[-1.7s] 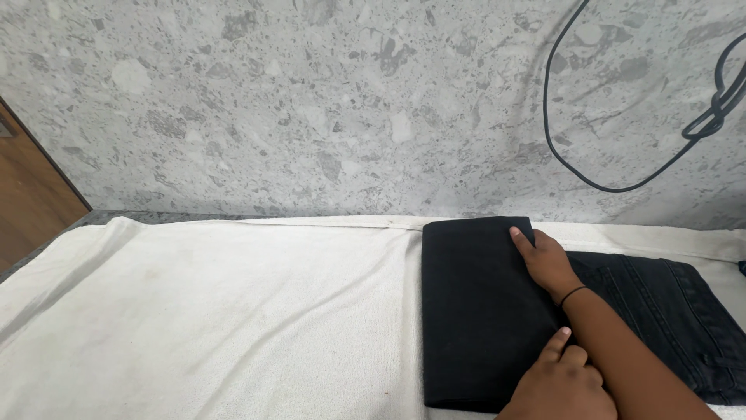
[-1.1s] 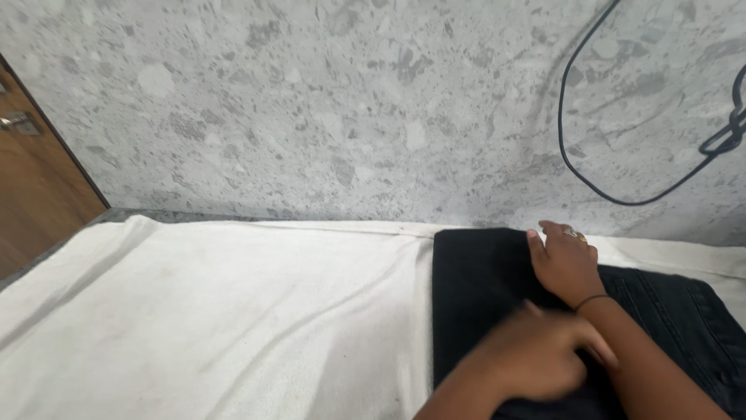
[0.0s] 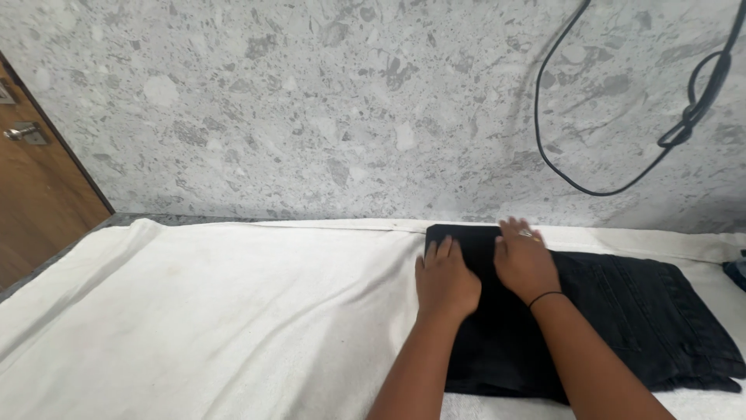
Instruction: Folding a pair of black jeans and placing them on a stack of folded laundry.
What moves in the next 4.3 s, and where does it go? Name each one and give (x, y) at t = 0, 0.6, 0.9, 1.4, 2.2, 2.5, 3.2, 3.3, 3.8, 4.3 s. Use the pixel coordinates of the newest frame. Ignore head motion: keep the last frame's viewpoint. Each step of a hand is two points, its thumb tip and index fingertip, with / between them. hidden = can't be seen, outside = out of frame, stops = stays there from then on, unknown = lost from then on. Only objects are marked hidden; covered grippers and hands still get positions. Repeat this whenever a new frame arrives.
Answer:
black jeans: (559, 321) (559, 321) (559, 321) (559, 321) (559, 321) (559, 321) (588, 317) (589, 317) (546, 301) (510, 301)
left hand: (470, 266)/(455, 240) (477, 266)/(455, 235) (454, 271)/(426, 242) (489, 290)/(468, 258) (476, 300)/(456, 263) (473, 299)/(452, 261) (545, 311)/(524, 267) (548, 313)/(524, 271) (552, 320)/(526, 269) (544, 311)/(534, 273)
right hand: (501, 241)/(507, 223) (484, 267)/(496, 240) (504, 264)/(525, 244) (492, 282)/(503, 255) (501, 289)/(508, 262) (520, 288)/(527, 261) (672, 314)/(732, 362) (672, 313)/(728, 354) (582, 258)/(613, 221) (522, 248)/(514, 243)

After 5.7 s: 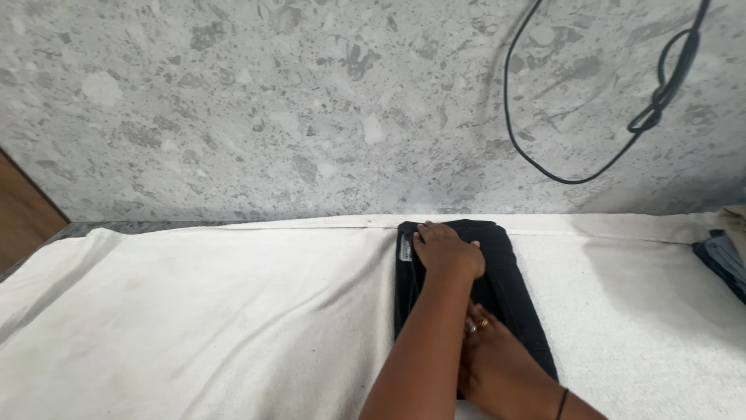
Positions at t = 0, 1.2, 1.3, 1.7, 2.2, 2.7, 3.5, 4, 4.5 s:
left hand: (473, 241)/(437, 221) (480, 250)/(472, 226) (475, 247)/(473, 227) (474, 247)/(472, 227) (450, 250)/(434, 214) (417, 258)/(399, 228) (410, 257)/(395, 228) (480, 238)/(470, 224) (475, 248)/(469, 221)
right hand: (453, 363)/(451, 330) (495, 234)/(508, 249) (498, 259)/(528, 254) (512, 313)/(548, 313) (519, 287)/(538, 278) (438, 283)/(466, 238) (455, 262)/(456, 241) (430, 304)/(462, 252) (447, 324)/(476, 281)

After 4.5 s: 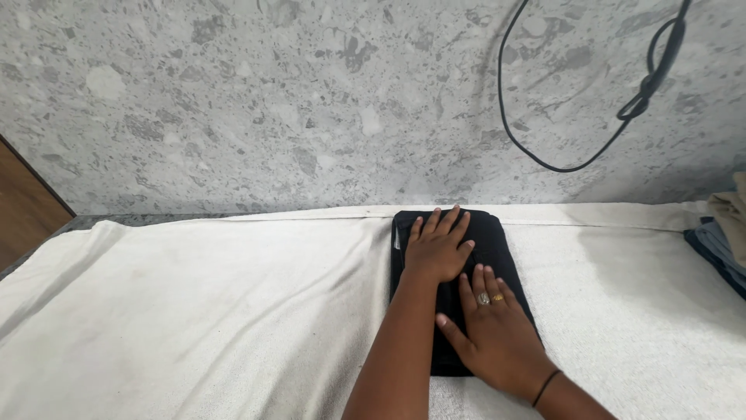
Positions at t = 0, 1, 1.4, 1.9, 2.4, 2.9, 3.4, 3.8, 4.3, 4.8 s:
black jeans: (457, 294) (457, 294) (459, 282) (522, 225) (491, 285) (485, 301) (481, 296) stops
left hand: (471, 241)/(466, 215) (441, 270)/(397, 237) (427, 258)/(393, 270) (561, 191)/(536, 166) (550, 280)/(520, 231) (448, 248)/(423, 215) (452, 255)/(417, 212) (421, 225)/(420, 220) (405, 219)/(402, 210) (509, 305)/(473, 254)
right hand: (442, 316)/(471, 273) (463, 257)/(481, 228) (482, 240)/(500, 230) (531, 157)/(503, 186) (531, 232)/(505, 252) (486, 253)/(503, 224) (429, 287)/(456, 236) (425, 296)/(471, 237) (463, 280)/(483, 248) (466, 229)/(472, 215)

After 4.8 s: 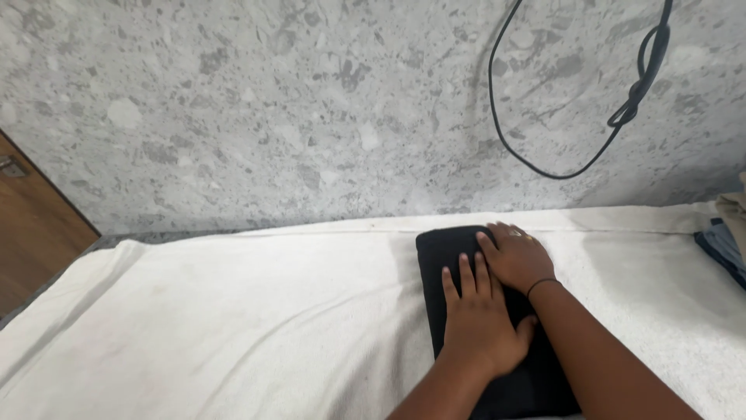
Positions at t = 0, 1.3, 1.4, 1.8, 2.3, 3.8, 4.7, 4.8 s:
black jeans: (494, 321) (494, 321) (494, 321) (494, 321) (494, 321) (509, 307) (562, 244) (536, 268)
left hand: (532, 324)/(489, 268) (470, 256)/(438, 230) (468, 255)/(441, 227) (477, 270)/(463, 237) (482, 276)/(461, 241) (442, 255)/(420, 267) (467, 257)/(470, 208) (457, 264)/(473, 235)
right hand: (481, 242)/(488, 226) (464, 309)/(482, 270) (467, 298)/(482, 263) (478, 261)/(481, 236) (484, 261)/(492, 232) (509, 262)/(529, 279) (574, 254)/(564, 222) (563, 259)/(551, 233)

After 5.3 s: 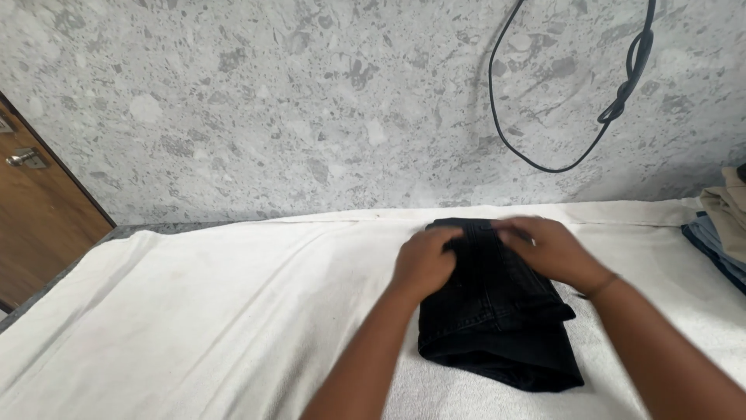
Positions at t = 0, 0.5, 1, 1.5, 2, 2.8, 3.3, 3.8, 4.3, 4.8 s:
black jeans: (495, 301) (493, 293) (493, 293) (493, 293) (496, 284) (568, 286) outside outside outside outside
left hand: (449, 254)/(459, 235) (473, 263)/(466, 229) (460, 250)/(432, 221) (489, 274)/(458, 243) (461, 265)/(426, 251) (512, 260)/(496, 264) outside outside outside outside
right hand: (507, 242)/(491, 232) (469, 251)/(468, 233) (525, 246)/(534, 230) (498, 278)/(493, 257) (526, 263)/(546, 250) (609, 251)/(605, 250) unknown

